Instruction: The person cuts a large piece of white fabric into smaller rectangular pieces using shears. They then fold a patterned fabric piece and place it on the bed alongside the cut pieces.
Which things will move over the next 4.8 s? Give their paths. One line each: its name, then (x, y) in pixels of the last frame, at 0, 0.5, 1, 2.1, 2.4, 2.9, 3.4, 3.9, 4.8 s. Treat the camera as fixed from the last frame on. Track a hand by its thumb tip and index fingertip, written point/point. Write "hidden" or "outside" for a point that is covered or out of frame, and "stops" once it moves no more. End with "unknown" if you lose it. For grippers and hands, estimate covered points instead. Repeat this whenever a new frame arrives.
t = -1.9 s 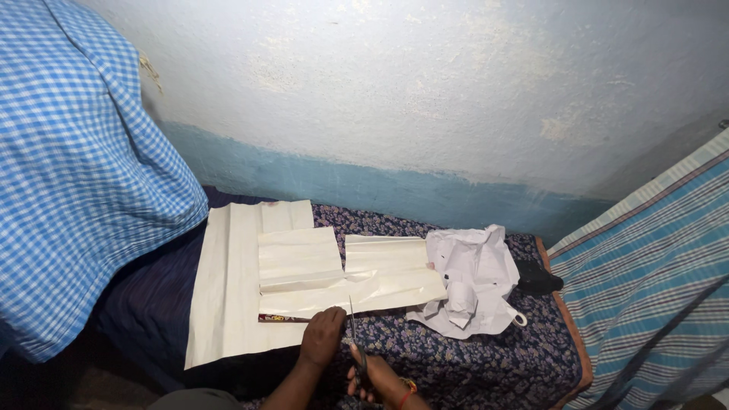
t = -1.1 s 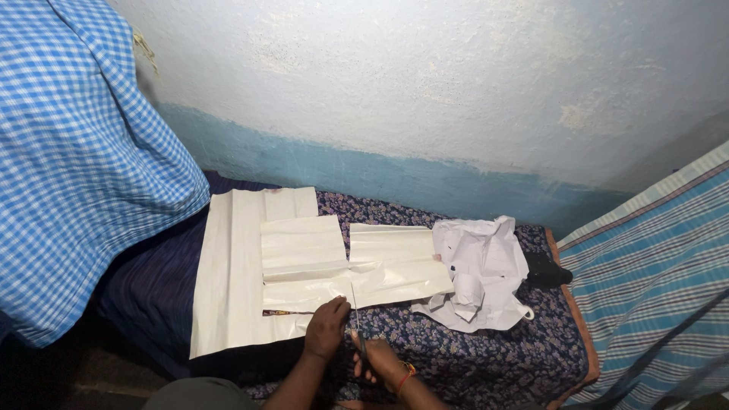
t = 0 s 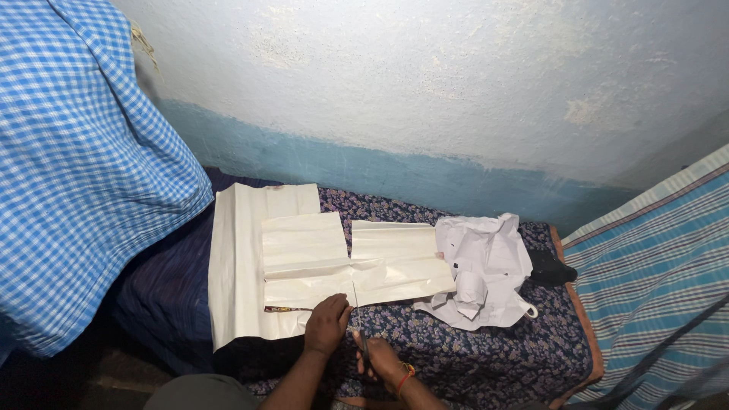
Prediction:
metal scissors: (361, 330) (360, 328) (360, 326) (359, 327) (357, 326) (355, 326) (358, 319) stops
large maroon floral wrapping sheet with white back: (277, 263) (278, 262) (277, 261) (278, 262) (277, 263) (277, 260) (300, 259) stops
right hand: (356, 331)/(359, 359) (355, 329)/(358, 356) (355, 328)/(358, 355) (355, 329)/(358, 355) (352, 331)/(357, 357) (351, 328)/(355, 354) (354, 319)/(356, 346) stops

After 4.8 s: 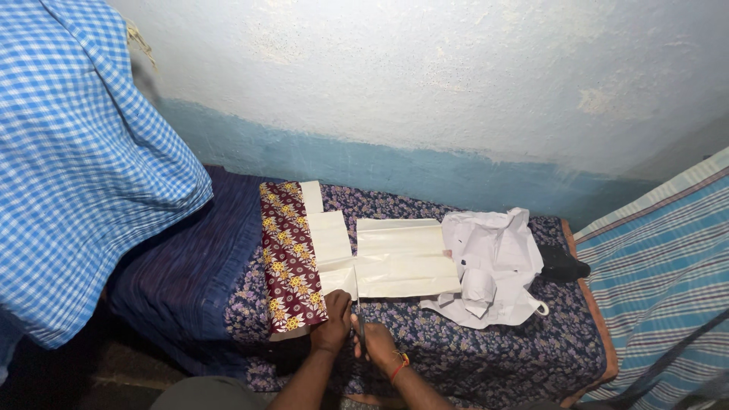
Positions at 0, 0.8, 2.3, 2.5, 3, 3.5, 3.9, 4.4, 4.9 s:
metal scissors: (360, 315) (359, 311) (360, 306) (360, 305) (359, 299) (359, 296) stops
right hand: (354, 316)/(357, 342) (353, 311)/(355, 338) (352, 303)/(356, 330) (353, 303)/(356, 330) (352, 297)/(357, 323) (353, 293)/(355, 322) (352, 293)/(356, 320) (352, 289)/(357, 317) (352, 288)/(357, 314)

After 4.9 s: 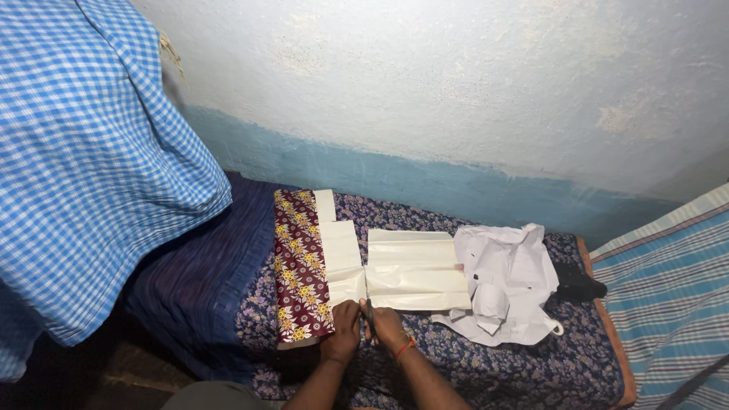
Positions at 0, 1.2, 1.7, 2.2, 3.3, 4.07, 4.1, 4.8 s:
metal scissors: (369, 303) (369, 299) (373, 307) (414, 363) (415, 377) (436, 368) (440, 367) (535, 362)
large maroon floral wrapping sheet with white back: (316, 268) (315, 268) (316, 270) (313, 272) (311, 268) (252, 261) (253, 260) (261, 269)
left hand: (360, 316)/(359, 307) (358, 318)/(356, 310) (360, 317)/(357, 312) (359, 316)/(353, 310) (295, 312)/(281, 312) (241, 303)/(214, 309) (242, 304)/(209, 310) (373, 342)/(356, 302)
right hand: (362, 300)/(366, 326) (361, 295)/(366, 322) (367, 305)/(369, 333) (414, 375)/(415, 403) (408, 390)/(413, 408) (430, 382)/(431, 395) (433, 381)/(434, 393) (513, 367)/(510, 380)

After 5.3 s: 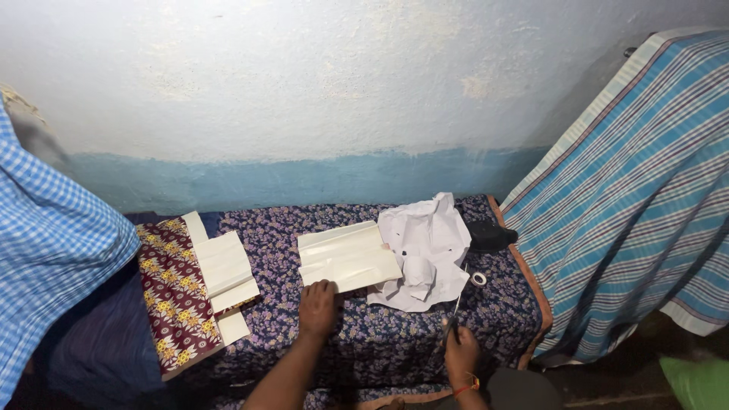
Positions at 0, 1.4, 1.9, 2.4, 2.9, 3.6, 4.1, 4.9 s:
metal scissors: (458, 307) (486, 284) stops
small maroon floral wrapping piece with white back: (346, 257) (317, 297) (323, 301) (333, 295) (337, 297) (336, 306) stops
left hand: (336, 298)/(333, 286) (324, 351)/(321, 348) (314, 352)/(314, 345) (300, 339)/(276, 303) (292, 318)/(288, 313) (291, 321)/(284, 319) (287, 317)/(282, 314) (293, 308)/(284, 310)
right hand: (444, 321)/(445, 335) (484, 289)/(490, 283) (386, 331)/(380, 297) (388, 308)/(379, 299) (380, 289)/(382, 300) (377, 298)/(384, 307) (370, 297)/(384, 309) (379, 293)/(385, 299)

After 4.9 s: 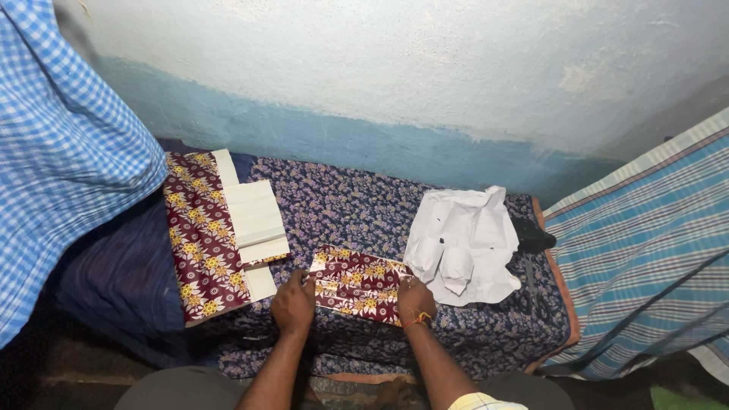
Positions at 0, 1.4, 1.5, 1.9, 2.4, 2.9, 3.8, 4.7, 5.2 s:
small maroon floral wrapping piece with white back: (358, 284) (357, 283) (356, 282) (358, 284) (359, 282) (356, 282) (358, 282) (348, 264) (349, 266)
left hand: (313, 279)/(303, 278) (370, 293)/(366, 270) (374, 294)/(371, 270) (353, 279)/(344, 259) (342, 283)/(328, 260) (334, 280)/(325, 257) (334, 278)/(322, 256) (339, 277)/(327, 253) (334, 280)/(324, 259)
right hand: (403, 278)/(407, 285) (402, 279)/(406, 286) (403, 278)/(407, 286) (401, 279)/(406, 285) (361, 295)/(374, 282) (356, 307)/(369, 284) (390, 291)/(392, 297) (388, 261)/(394, 255) (337, 268)/(341, 247)

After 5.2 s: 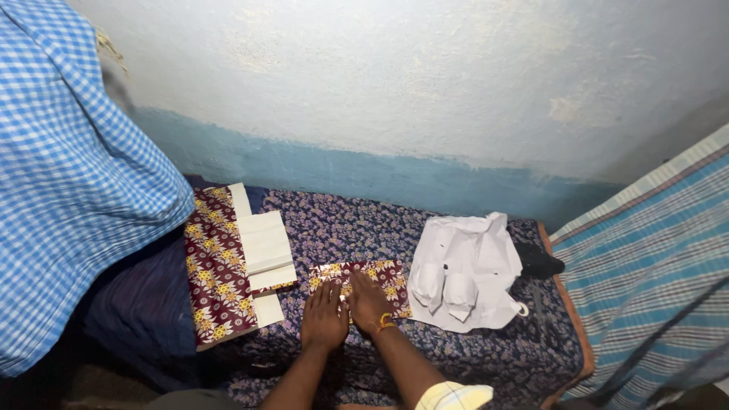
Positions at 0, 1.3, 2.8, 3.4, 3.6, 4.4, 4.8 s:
left hand: (344, 304)/(335, 283) (342, 306)/(334, 281) (341, 303)/(329, 283) (377, 308)/(372, 288) (378, 309)/(373, 293) (422, 322)/(416, 275) (431, 312)/(444, 271)
right hand: (347, 293)/(351, 272) (369, 288)/(383, 270) (372, 317)/(389, 291) (442, 299)/(474, 277) (437, 293)/(471, 276) (448, 279)/(456, 269) (453, 321)/(454, 281)

